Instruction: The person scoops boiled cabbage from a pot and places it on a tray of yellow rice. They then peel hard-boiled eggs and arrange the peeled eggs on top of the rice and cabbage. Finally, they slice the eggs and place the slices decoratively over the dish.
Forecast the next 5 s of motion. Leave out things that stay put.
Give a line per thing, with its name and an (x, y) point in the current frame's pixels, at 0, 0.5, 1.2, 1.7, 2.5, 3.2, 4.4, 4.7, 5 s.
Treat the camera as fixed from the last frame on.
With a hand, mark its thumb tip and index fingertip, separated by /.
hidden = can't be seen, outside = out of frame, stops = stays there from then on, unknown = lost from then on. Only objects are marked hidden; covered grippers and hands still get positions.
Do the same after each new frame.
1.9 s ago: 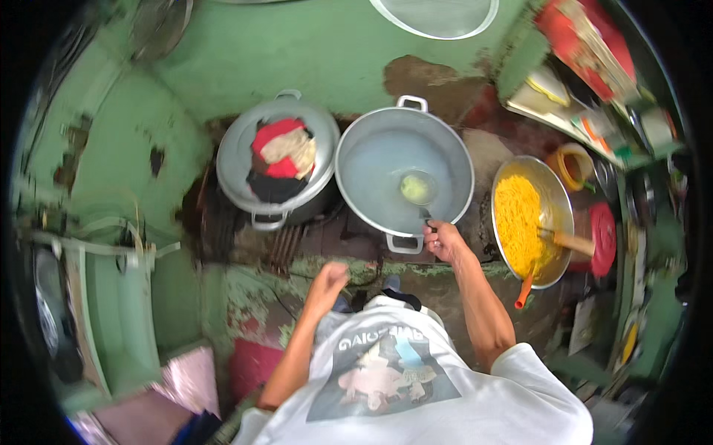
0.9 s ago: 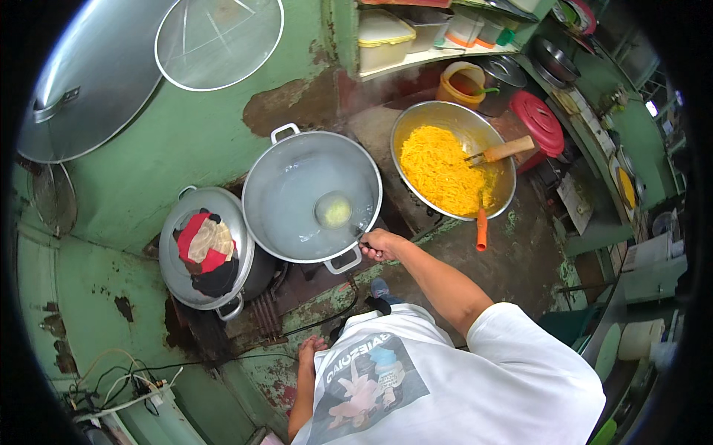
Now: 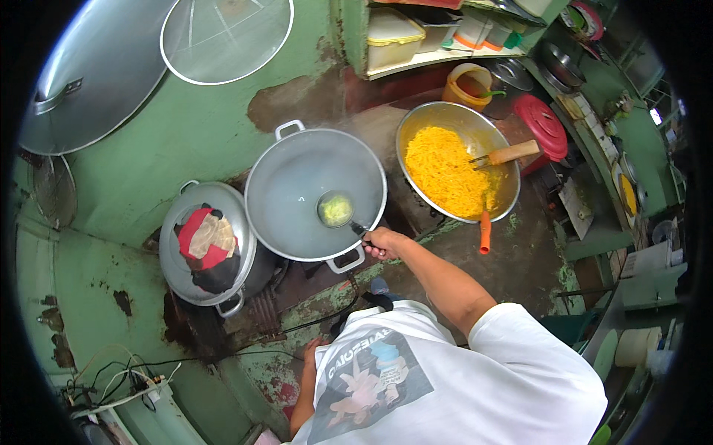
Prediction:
small mesh strainer with black handle: (338, 211) (336, 211) (341, 207) (338, 207) (338, 213) (344, 216) (373, 152) (472, 133) (505, 160)
portion of boiled chopped cabbage: (336, 209) (335, 209) (339, 210) (334, 209) (334, 203) (338, 201) (341, 150) (435, 129) (462, 158)
left hand: (318, 335)/(319, 333) (318, 338)/(321, 335) (327, 338)/(330, 337) (338, 344)/(340, 341) (336, 368)/(338, 365) (330, 355)/(334, 353) (372, 318)/(374, 318) (436, 279)/(435, 280) (471, 258)/(469, 260)
right hand: (364, 237)/(365, 245) (365, 238)/(366, 244) (365, 244)/(366, 250) (363, 241)/(363, 248) (363, 235)/(364, 241) (376, 266)/(375, 270) (384, 207)/(389, 216) (463, 186)/(462, 192) (488, 215)/(490, 224)

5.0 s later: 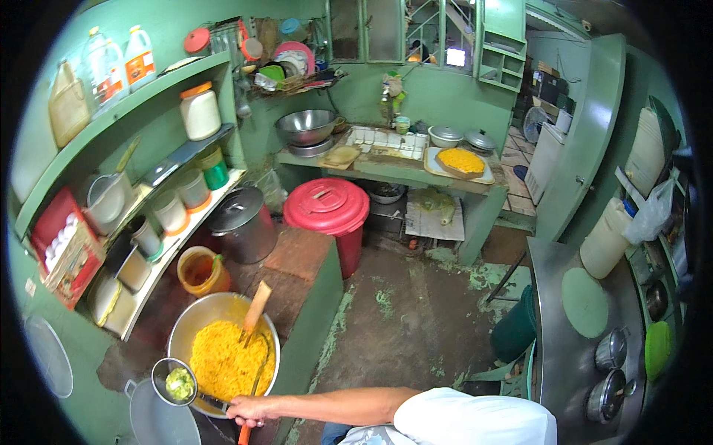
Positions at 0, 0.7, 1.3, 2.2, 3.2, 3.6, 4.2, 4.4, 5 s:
small mesh strainer with black handle: (178, 384) (273, 151) (487, 135) (481, 138) (314, 122) (303, 126) stops
portion of boiled chopped cabbage: (179, 384) (274, 147) (498, 140) (469, 160) stops
metal lid with black knob: (479, 140) (479, 140) (479, 140) (479, 140) (479, 140) (479, 140) (479, 140) (479, 141) (476, 123)
left hand: (313, 408)/(318, 408) (323, 334)/(327, 338) (330, 305)/(333, 312) (356, 244)/(354, 254) (354, 209)/(358, 215) (368, 197)/(370, 204) (416, 159)/(419, 165) (426, 157)/(428, 164) (420, 151)/(421, 157)
right hand: (228, 414)/(237, 419) (296, 182)/(294, 183) (484, 165)/(485, 168) (477, 168)/(476, 169) (332, 123)/(330, 128) (357, 133)/(355, 136) (492, 156)/(492, 159) (491, 157)/(489, 161) (487, 123)/(485, 124)

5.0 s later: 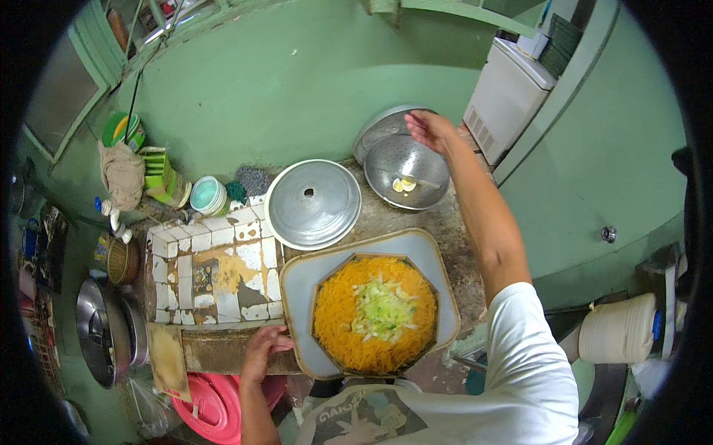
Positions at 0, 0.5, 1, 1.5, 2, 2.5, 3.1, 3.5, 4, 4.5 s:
metal lid without a knob: (313, 201) (313, 201) (317, 203) (312, 200) (322, 191) (319, 186) (304, 146) stops
whole hard-boiled egg: hidden hidden hidden hidden hidden hidden (331, 227) (310, 220) (262, 278) (300, 196)
left hand: (271, 332)/(280, 331) (225, 309)/(235, 301) (314, 253)/(328, 247) (294, 245)/(310, 241) (303, 233)/(314, 232) (292, 191)/(301, 192) (269, 161)/(283, 156) (200, 315)/(212, 304) (238, 288)/(235, 273) (310, 208)/(299, 186)
right hand: (418, 113)/(412, 116) (395, 183)/(392, 178) (335, 216)/(348, 191) (313, 243)/(311, 198) (317, 208)/(322, 186) (360, 193)/(367, 178) (338, 227)/(332, 220) (301, 231)/(311, 220) (265, 282)/(269, 271) (305, 194)/(310, 187)

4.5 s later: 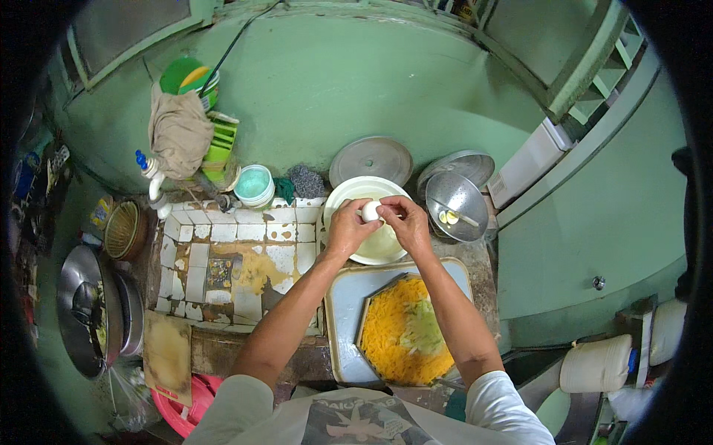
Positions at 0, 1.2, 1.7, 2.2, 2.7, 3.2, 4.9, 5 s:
whole hard-boiled egg: (371, 210) (377, 217) (372, 218) (371, 226) (372, 225) (372, 216) (369, 207) (368, 205)
left hand: (379, 224)/(369, 200) (384, 228)/(376, 212) (386, 231)/(371, 216) (379, 237)/(371, 222) (378, 233)/(371, 221) (381, 224)/(368, 210) (373, 210)/(374, 202) (372, 208)/(373, 200)
right hand: (381, 210)/(384, 204) (388, 212)/(383, 211) (378, 213)/(374, 209) (380, 218)/(375, 218) (382, 218)/(378, 218) (378, 216)/(378, 212) (379, 214)/(376, 206) (378, 215)/(375, 206)

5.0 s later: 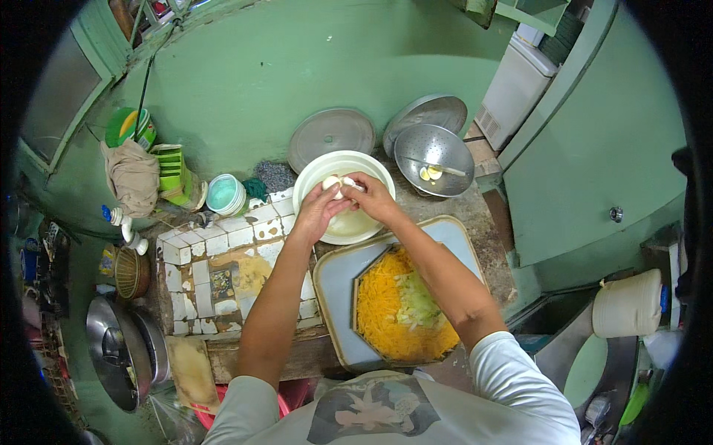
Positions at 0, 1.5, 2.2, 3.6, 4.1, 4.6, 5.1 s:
whole hard-boiled egg: (333, 184) (338, 187) (305, 233) (283, 337) (298, 363) (324, 391) (320, 382)
small thin knife: (442, 168) (442, 168) (435, 167) (435, 336) (438, 318) (433, 303) (442, 299)
left hand: (336, 185)/(339, 177) (346, 198)/(339, 171) (300, 225)/(305, 214) (276, 327)/(283, 316) (296, 359)/(294, 345) (321, 391)/(314, 377) (314, 379)/(312, 368)
right hand: (346, 191)/(343, 182) (352, 183)/(347, 191) (444, 170)/(444, 164) (445, 348)/(444, 341) (455, 322)/(452, 315) (455, 299)/(452, 293) (457, 301)/(454, 294)

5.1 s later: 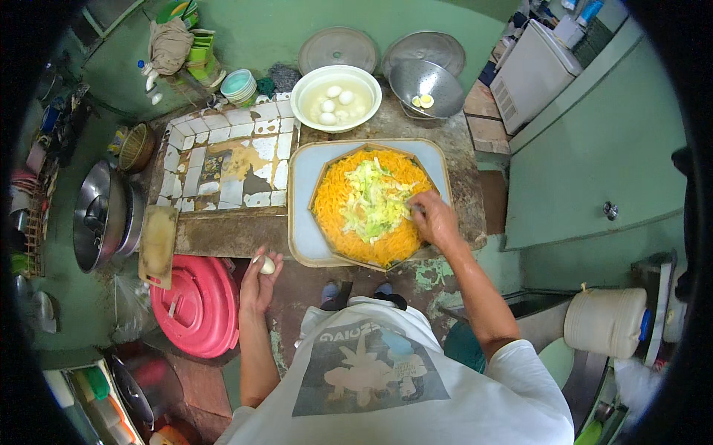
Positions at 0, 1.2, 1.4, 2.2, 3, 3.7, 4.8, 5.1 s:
whole hard-boiled egg: (265, 265) (259, 237) (262, 228) (261, 239) (272, 233) (261, 245) (260, 246) (261, 237)
small thin knife: (402, 205) (418, 230) (423, 224) (401, 191) (424, 187) (409, 199) (404, 264) (394, 265)
left hand: (260, 258)/(263, 249) (256, 235)/(262, 223) (261, 226)/(265, 213) (259, 239)/(260, 225) (269, 233)/(272, 221) (259, 243)/(263, 231) (257, 246)/(264, 231) (258, 237)/(264, 223)
right hand: (418, 213)/(416, 205) (425, 250)/(430, 243) (431, 247)/(435, 240) (418, 206)/(420, 198) (436, 205)/(441, 198) (424, 222)/(426, 213) (412, 276)/(411, 263) (397, 276)/(395, 263)

